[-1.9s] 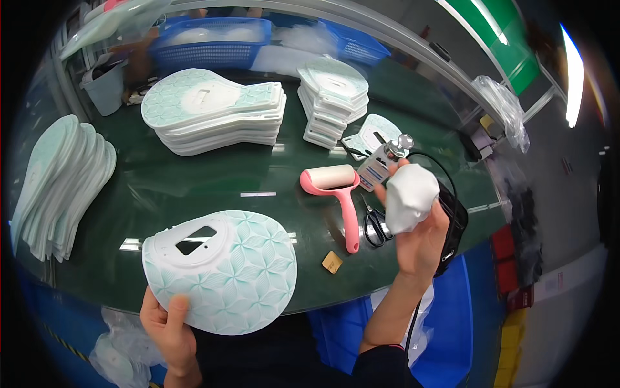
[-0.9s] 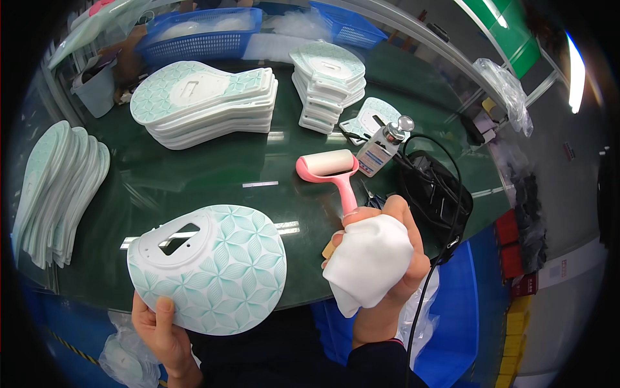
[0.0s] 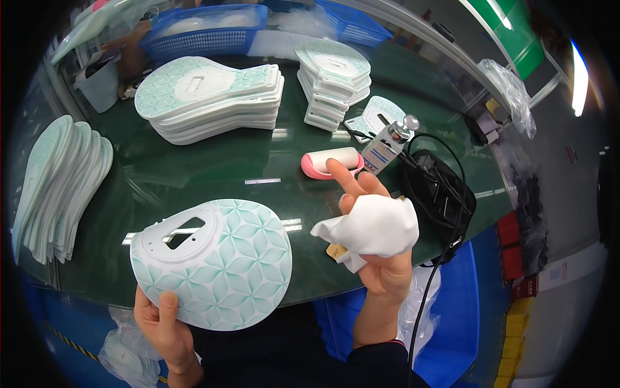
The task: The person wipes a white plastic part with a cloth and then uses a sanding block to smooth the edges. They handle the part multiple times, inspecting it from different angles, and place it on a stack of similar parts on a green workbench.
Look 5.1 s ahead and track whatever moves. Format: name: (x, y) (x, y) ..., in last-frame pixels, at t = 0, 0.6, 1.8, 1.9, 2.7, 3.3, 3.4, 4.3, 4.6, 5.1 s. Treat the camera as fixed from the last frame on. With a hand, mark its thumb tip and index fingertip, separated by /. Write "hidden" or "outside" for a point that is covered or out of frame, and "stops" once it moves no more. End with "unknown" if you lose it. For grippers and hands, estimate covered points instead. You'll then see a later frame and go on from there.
white plastic part with green leaf pattern: hidden (210, 263) (201, 270) (194, 271) (206, 272) (208, 268) (208, 265) (213, 226) (208, 226) (203, 226)
white wiping cloth: (373, 228) (404, 202) (414, 128) (413, 125) (413, 123) (416, 124) (418, 125) (245, 283) (244, 274) (236, 281)
right hand: (365, 253)/(359, 175) (426, 191)/(408, 181) (409, 128)/(411, 122) (411, 126)/(414, 121) (411, 125)/(414, 118) (412, 126)/(416, 119) (410, 126)/(414, 119) (239, 277)/(232, 256) (234, 274)/(231, 251) (241, 268)/(231, 246)

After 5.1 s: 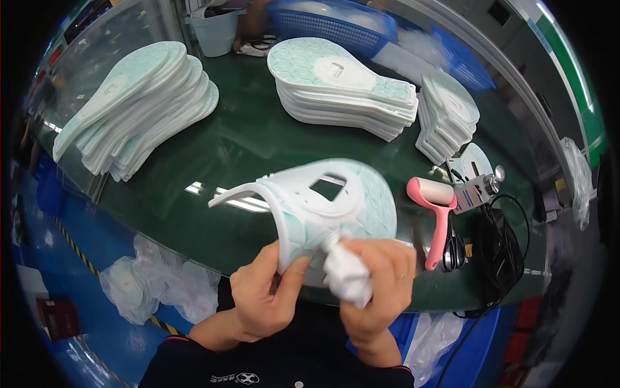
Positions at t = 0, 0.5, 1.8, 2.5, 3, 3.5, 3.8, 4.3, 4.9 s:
white plastic part with green leaf pattern: (331, 211) (323, 248) (336, 223) (318, 257) (319, 259) (319, 246) (324, 231) (318, 232) (293, 234)
white wiping cloth: (346, 273) (415, 283) (340, 288) (387, 313) (359, 325) (333, 306) (337, 288) (319, 308) (427, 257)
left hand: (300, 262)/(297, 246) (262, 296)/(275, 270) (277, 268)/(289, 251) (255, 290)/(280, 265) (264, 288)/(288, 264) (279, 268)/(293, 256) (290, 274)/(299, 256) (271, 264)/(281, 248) (222, 216)/(244, 211)
right hand: (351, 262)/(360, 240) (401, 280)/(409, 263) (342, 283)/(349, 257) (363, 307)/(382, 295) (328, 316)/(350, 302) (319, 295)/(335, 280) (322, 285)/(335, 268) (317, 300)/(325, 277) (418, 264)/(430, 239)

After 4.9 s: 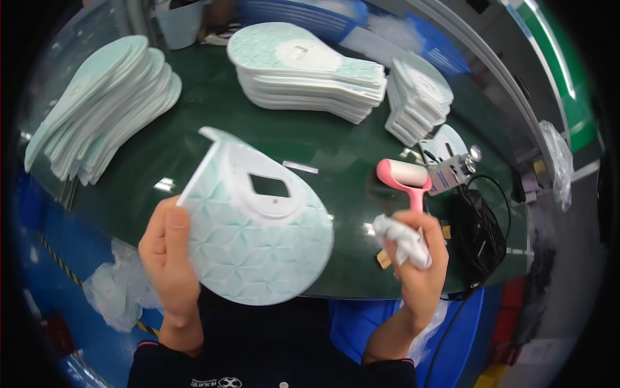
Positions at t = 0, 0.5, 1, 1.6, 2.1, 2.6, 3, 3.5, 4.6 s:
white plastic part with green leaf pattern: (255, 225) (259, 231) (260, 238) (272, 276) (314, 179) (309, 192) (307, 199) (315, 194) (297, 195)
white wiping cloth: (404, 242) (456, 203) (442, 203) (449, 208) stops
left hand: (178, 211)/(202, 204) (174, 215)/(199, 209) (172, 222)/(199, 216) (219, 226)/(231, 159) (244, 268)/(199, 187) (208, 295)/(156, 210) (221, 299)/(168, 218) (236, 285)/(210, 216) (162, 273)/(157, 221)
right hand: (394, 249)/(406, 222) (458, 206)/(464, 204) (442, 206)/(455, 192) (362, 278)/(369, 249) (411, 242)/(413, 217) (396, 297)/(425, 237) (363, 289)/(405, 222) (439, 242)/(413, 201) (436, 256)/(395, 205)

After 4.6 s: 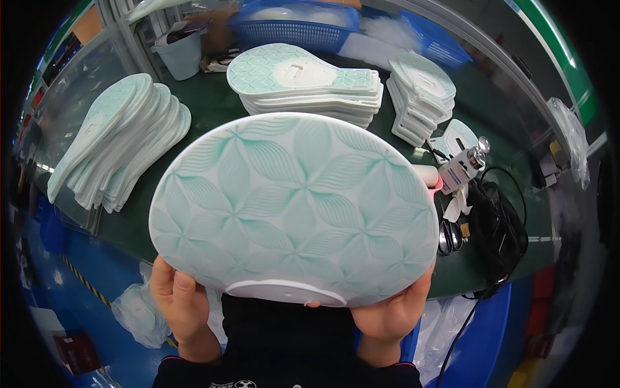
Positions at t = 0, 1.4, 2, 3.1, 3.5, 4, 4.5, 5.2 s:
white plastic part with green leaf pattern: (294, 210) (348, 202) (245, 194) (291, 234) (336, 197) (334, 209) (324, 220) (299, 281)
left hand: (183, 282)/(178, 238) (310, 375)/(311, 291) (305, 319)/(248, 191) (130, 233)/(164, 171) (314, 363)/(306, 269) (316, 362)/(278, 274) (266, 324)/(264, 306) (269, 311)/(261, 302)
right hand: (438, 257)/(392, 210) (485, 136)/(365, 104) (292, 261)/(277, 208) (406, 255)/(352, 223) (490, 165)/(397, 120) (479, 138)/(366, 109) (381, 209)/(350, 158) (358, 295)/(413, 195)

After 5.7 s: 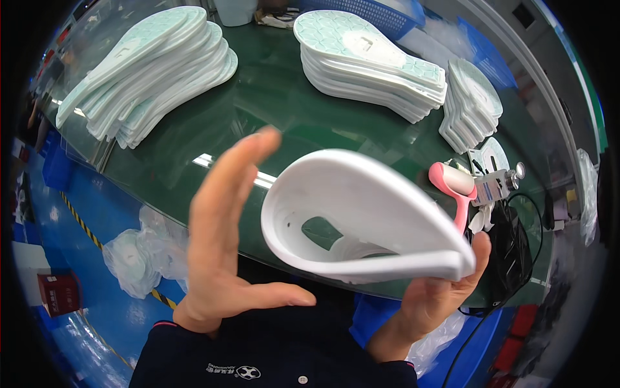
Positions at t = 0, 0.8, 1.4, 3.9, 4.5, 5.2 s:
white plastic part with green leaf pattern: (363, 218) (372, 264) (373, 239) (395, 232) (400, 238) (378, 233)
left hand: (313, 297)/(263, 177) (315, 302)/(339, 271) (305, 253)/(276, 229) (365, 298)/(377, 279) (367, 300)/(373, 282) (342, 291)/(342, 255)
right hand: (425, 277)/(473, 228) (390, 264)/(415, 237) (381, 282)/(418, 217) (394, 311)/(426, 310) (379, 293)/(414, 306) (446, 232)/(460, 219)

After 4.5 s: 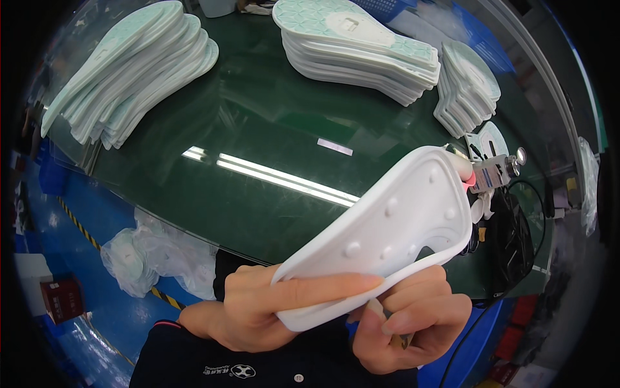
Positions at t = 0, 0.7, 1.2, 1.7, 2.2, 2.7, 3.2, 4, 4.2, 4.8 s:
white plastic part with green leaf pattern: (387, 233) (367, 225) (386, 225) (387, 238) (363, 227) (330, 266) (357, 258) (362, 213) (298, 150) (358, 28)
small tan sanding block: (405, 337) hidden hidden hidden hidden (423, 239) stops
left hand: (351, 302)/(357, 283) (320, 294)/(319, 253) (329, 276)/(309, 175) (323, 298)/(318, 257) (288, 242)/(279, 222) (285, 237)/(287, 216) (316, 295)/(313, 276) (317, 221)/(338, 175) (200, 99)/(200, 79) outside
right hand: (362, 297)/(401, 314) (444, 223)/(459, 209) (385, 289)/(405, 240) (402, 276)/(433, 235) (388, 287)/(441, 227) (373, 309)/(404, 284) (376, 256)/(403, 186) (372, 256)/(350, 195) (359, 286)/(336, 227) (451, 47)/(458, 44)

